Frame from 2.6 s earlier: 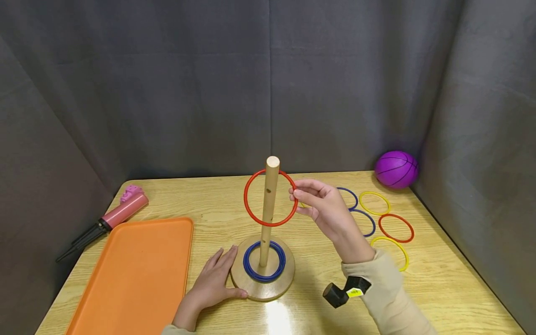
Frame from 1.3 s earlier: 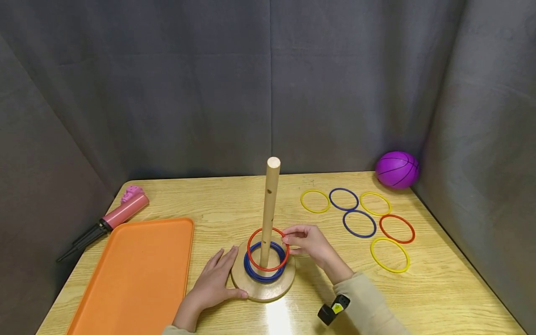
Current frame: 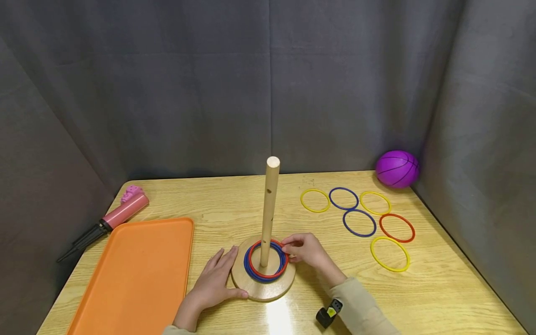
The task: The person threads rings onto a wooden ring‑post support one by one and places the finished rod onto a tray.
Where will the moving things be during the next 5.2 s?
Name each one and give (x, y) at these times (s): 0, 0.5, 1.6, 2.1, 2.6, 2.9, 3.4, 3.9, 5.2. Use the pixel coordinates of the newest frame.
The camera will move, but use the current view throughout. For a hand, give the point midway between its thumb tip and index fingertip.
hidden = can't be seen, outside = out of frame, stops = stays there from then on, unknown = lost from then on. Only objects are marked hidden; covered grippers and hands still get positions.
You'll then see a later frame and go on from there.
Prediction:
yellow plastic ring: (389, 254) (389, 254) (389, 254) (389, 254) (390, 255) (390, 254) (381, 259) (378, 253) (344, 197)
right hand: (283, 242) (302, 233) (369, 221) (384, 228) (388, 233) (390, 235) (385, 243) (384, 239) (359, 188)

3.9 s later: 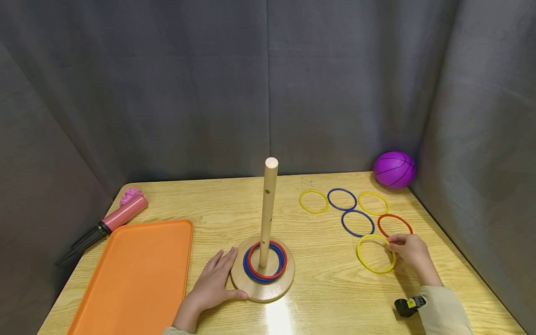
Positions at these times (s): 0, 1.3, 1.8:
yellow plastic ring: (376, 253) (341, 197) hidden
right hand: (383, 239) (356, 188) unknown

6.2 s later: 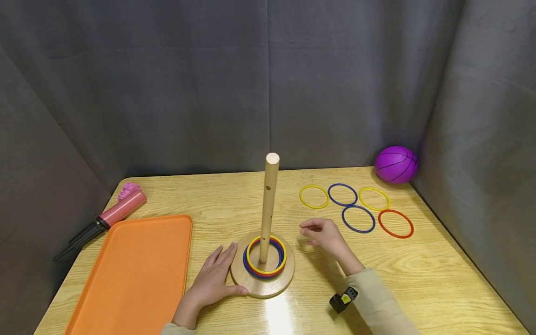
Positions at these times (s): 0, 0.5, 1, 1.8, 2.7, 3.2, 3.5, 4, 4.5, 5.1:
blue plastic ring: (358, 220) (358, 220) (358, 220) (360, 219) (349, 225) (343, 221) (338, 215) (323, 196) (314, 183) (295, 172)
right hand: (300, 225) (324, 213) (343, 205) (359, 203) (356, 216) (351, 211) (346, 204) (336, 186) (330, 172) (317, 162)

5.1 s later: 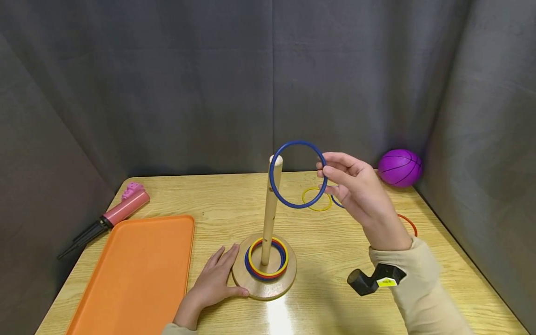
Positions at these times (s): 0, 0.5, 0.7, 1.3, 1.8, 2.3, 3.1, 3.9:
blue plastic ring: (298, 174) (282, 186) (278, 197) (272, 231) (269, 250) (269, 254) stops
right hand: (320, 164) (305, 176) (300, 186) (288, 216) (283, 233) (282, 237) (283, 238) (292, 226)

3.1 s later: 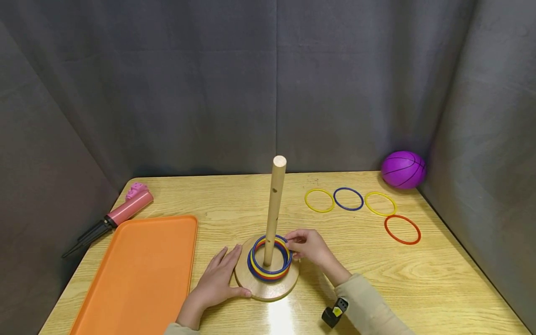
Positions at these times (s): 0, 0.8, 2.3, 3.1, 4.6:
yellow plastic ring: (319, 201) (319, 201) (319, 200) (317, 204) (315, 223)
right hand: (285, 239) (295, 227) (325, 190) (322, 198) (319, 209)

